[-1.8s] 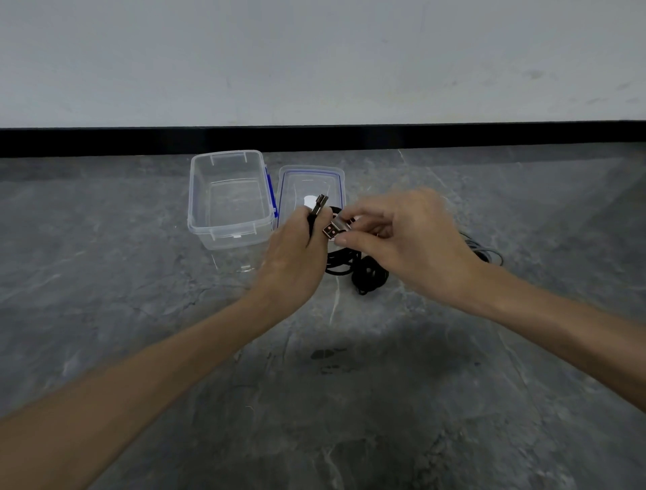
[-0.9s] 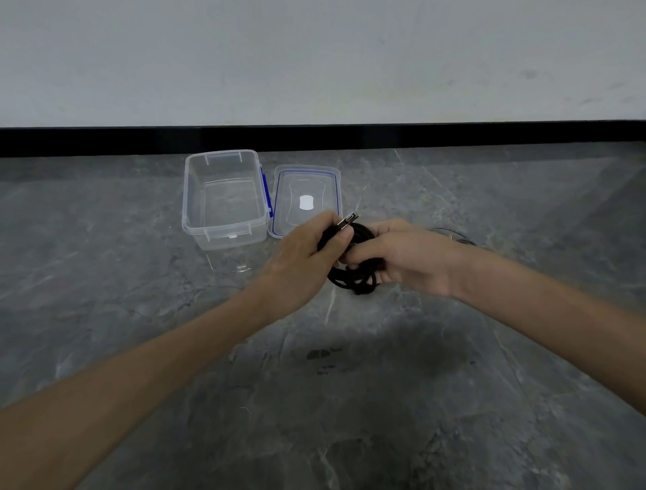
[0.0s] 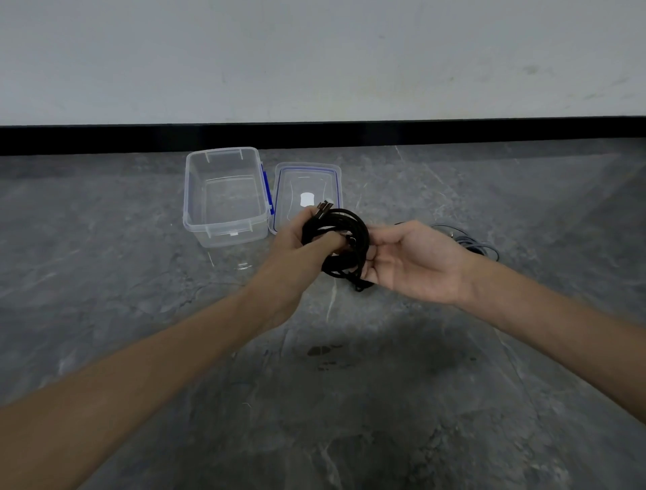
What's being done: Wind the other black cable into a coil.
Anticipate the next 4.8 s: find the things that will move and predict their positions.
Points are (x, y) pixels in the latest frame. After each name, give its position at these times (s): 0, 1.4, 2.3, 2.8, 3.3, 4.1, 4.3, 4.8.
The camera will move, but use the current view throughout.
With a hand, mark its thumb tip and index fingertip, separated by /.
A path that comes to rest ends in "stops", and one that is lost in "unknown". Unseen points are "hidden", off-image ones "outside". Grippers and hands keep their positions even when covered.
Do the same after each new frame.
thin black USB cable coil: (337, 242) (353, 251) (337, 251) (343, 254) (344, 242) (336, 258) (333, 264) (342, 305)
left hand: (342, 237)/(352, 221) (371, 260)/(374, 233) (351, 249)/(356, 229) (347, 241)/(361, 241) (347, 238)/(355, 243) (330, 239)/(341, 246) (327, 267)/(335, 259) (334, 311)/(331, 311)
right hand: (359, 238)/(330, 234) (379, 248)/(344, 244) (370, 272)/(347, 255) (365, 267)/(349, 260) (373, 261)/(367, 261) (345, 248)/(334, 251) (349, 266)/(344, 254) (357, 305)/(354, 297)

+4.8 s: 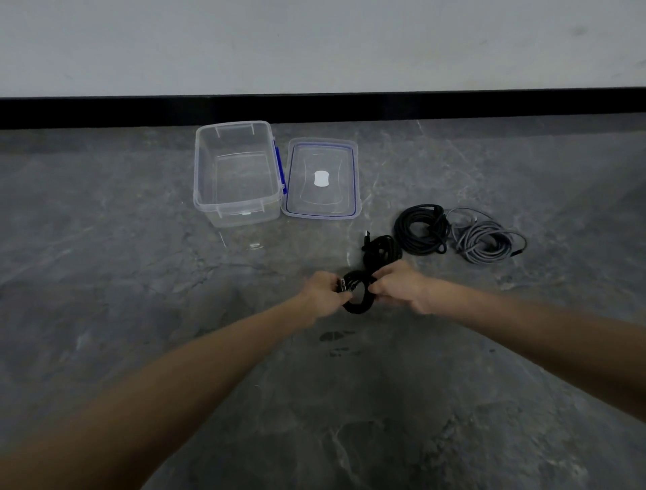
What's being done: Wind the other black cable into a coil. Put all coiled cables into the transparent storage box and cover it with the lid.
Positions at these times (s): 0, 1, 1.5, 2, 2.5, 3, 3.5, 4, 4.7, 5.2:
thin black USB cable coil: (356, 291) (340, 277) (348, 298) (353, 283) (263, 268) (258, 263) stops
small black power cord coil: (383, 253) (383, 253) (383, 253) (383, 253) (383, 253) (383, 253) (375, 253) (327, 227) (250, 298) (255, 304)
transparent storage box: (239, 173) (236, 180) (252, 255) (269, 304) stops
left hand: (348, 297)/(345, 296) (260, 229)/(264, 215) (280, 326)/(290, 315) (302, 369)/(308, 350) (256, 273)/(257, 244) (271, 288)/(256, 251) (271, 288)/(255, 245) (270, 298)/(270, 273) (246, 315)/(235, 280) (260, 319)/(250, 285)
right hand: (372, 292)/(369, 283) (334, 283)/(336, 268) (356, 317)/(343, 285) (357, 298)/(353, 266) (264, 280)/(275, 244) (270, 272)/(264, 249) (381, 275)/(360, 244) (328, 248)/(322, 212) (255, 328)/(251, 270) (386, 255)/(404, 230)

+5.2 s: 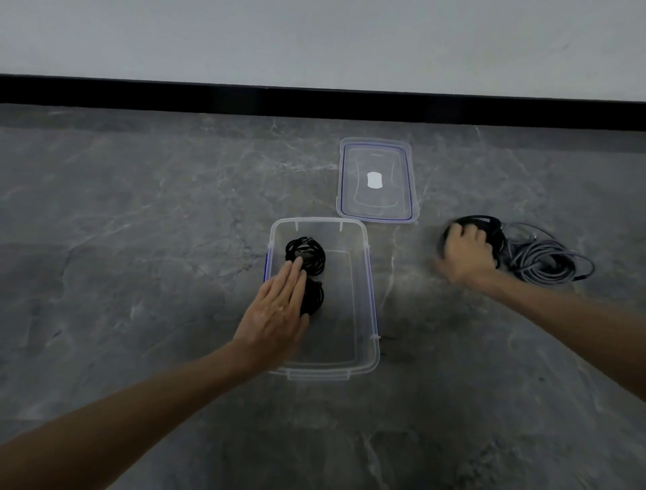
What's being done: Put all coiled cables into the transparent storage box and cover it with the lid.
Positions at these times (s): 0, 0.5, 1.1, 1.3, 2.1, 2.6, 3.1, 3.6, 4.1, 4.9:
small black power cord coil: (310, 296) (310, 296) (310, 296) (310, 296) (304, 288) (305, 246) (298, 249) (309, 255) stops
large black cable coil: (474, 240) (467, 249) (332, 295) (309, 339) (319, 328) (305, 305) (300, 310) (328, 316) stops
gray cable coil: (545, 260) (545, 260) (545, 260) (545, 260) (545, 260) (545, 260) (545, 260) (549, 256) (533, 260) (431, 241)
left hand: (304, 313)/(295, 277) (294, 318)/(295, 289) (292, 299)/(301, 259) (281, 302)/(293, 262) (296, 292)/(310, 267) (303, 261)/(310, 229) (303, 269)/(299, 232) (320, 288)/(303, 249) (326, 286)/(309, 252) (326, 302)/(329, 268)
right hand: (434, 263)/(456, 240) (454, 271)/(459, 266) (341, 336)/(333, 305) (329, 367)/(330, 352) (337, 349)/(329, 339) (313, 329)/(307, 310) (295, 322)/(299, 310) (491, 265)/(513, 236) (541, 278)/(520, 239) (438, 242)/(428, 237)

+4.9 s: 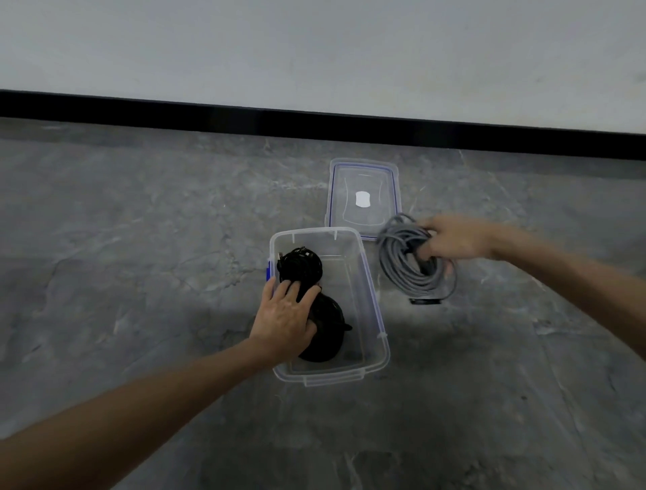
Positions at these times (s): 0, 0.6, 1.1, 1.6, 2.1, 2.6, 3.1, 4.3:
gray cable coil: (413, 259) (336, 285) (334, 283) (345, 289) stops
clear lid with blue seal: (362, 199) (362, 199) (362, 199) (362, 199) (362, 199) (363, 197) (363, 139) (324, 304)
left hand: (312, 318)/(315, 284) (304, 320)/(307, 307) (300, 301)/(300, 277) (311, 301)/(309, 264) (320, 214)/(321, 217) (341, 226)/(341, 233) (330, 96)/(336, 78) (288, 242)/(296, 228)
right hand: (420, 260)/(411, 255) (348, 267)/(346, 266) (338, 262)/(341, 257) (311, 288)/(324, 256) (378, 217)/(376, 217) (385, 235)/(381, 230) (409, 97)/(396, 82) (326, 232)/(322, 226)

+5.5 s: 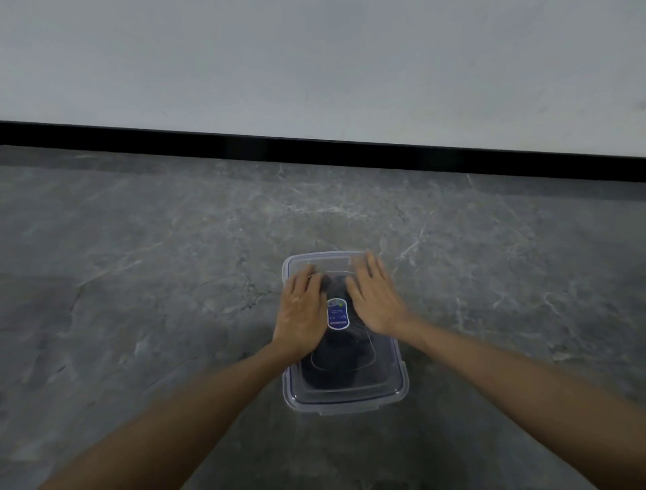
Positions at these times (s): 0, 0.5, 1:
left hand: (322, 291)/(323, 269) (313, 309)/(297, 324) (299, 307)/(285, 316)
right hand: (349, 277)/(356, 254) (364, 306)/(364, 315) (371, 305)/(379, 311)

